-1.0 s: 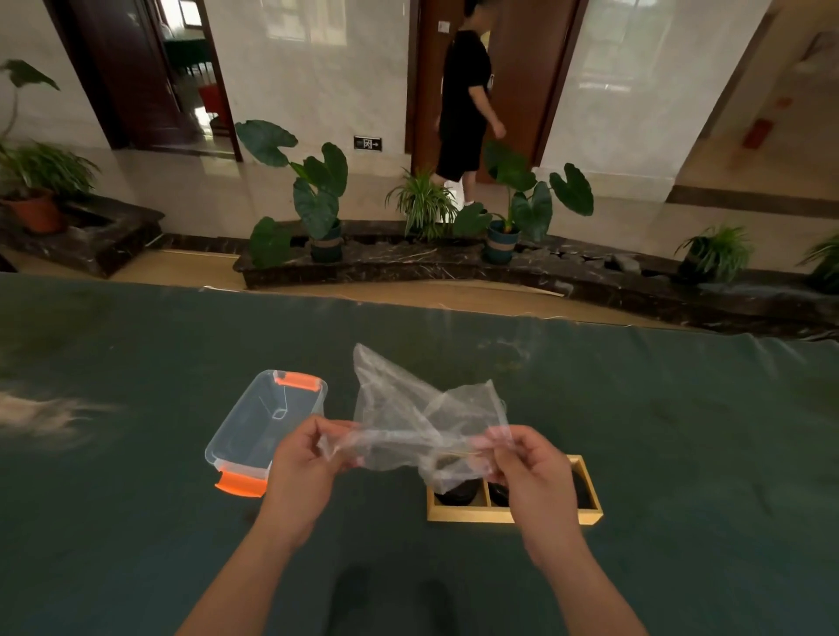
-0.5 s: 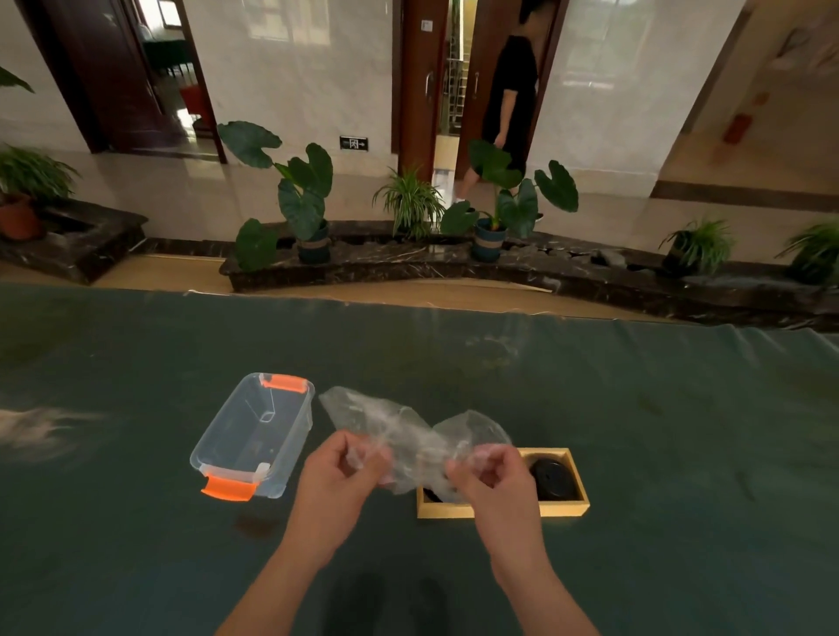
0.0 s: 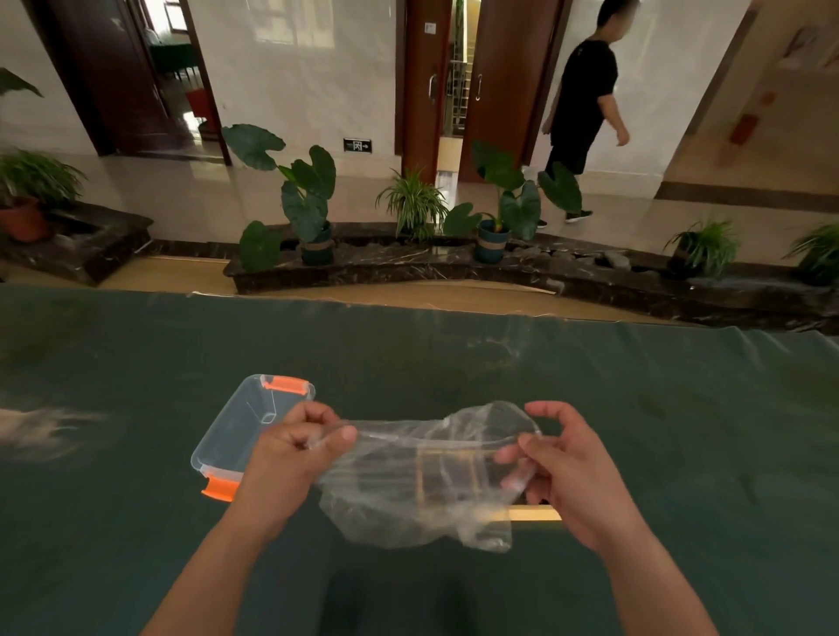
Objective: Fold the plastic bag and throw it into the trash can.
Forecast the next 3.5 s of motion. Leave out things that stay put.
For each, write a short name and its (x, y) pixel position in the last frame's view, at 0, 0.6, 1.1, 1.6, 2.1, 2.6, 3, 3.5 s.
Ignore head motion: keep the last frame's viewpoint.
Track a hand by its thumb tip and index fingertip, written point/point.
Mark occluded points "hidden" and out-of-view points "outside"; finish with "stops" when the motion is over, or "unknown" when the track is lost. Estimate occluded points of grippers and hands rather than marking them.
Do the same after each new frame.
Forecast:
clear plastic bag: (426, 479) (410, 487) (398, 463) (396, 497) (399, 520) (434, 479) (445, 479) (462, 451)
left hand: (357, 432)/(317, 471) (331, 407)/(350, 422) (287, 411)/(304, 417) (301, 436)/(315, 432) (329, 414)/(344, 419) (357, 472)/(343, 468) (361, 445)/(344, 409) (388, 471)/(401, 408)
right hand: (520, 441)/(521, 414) (465, 451)/(470, 478) (485, 429)/(495, 461) (493, 485)/(515, 518) (431, 497)/(425, 490) (498, 450)/(490, 465) (529, 458)/(558, 414) (519, 510)/(531, 438)

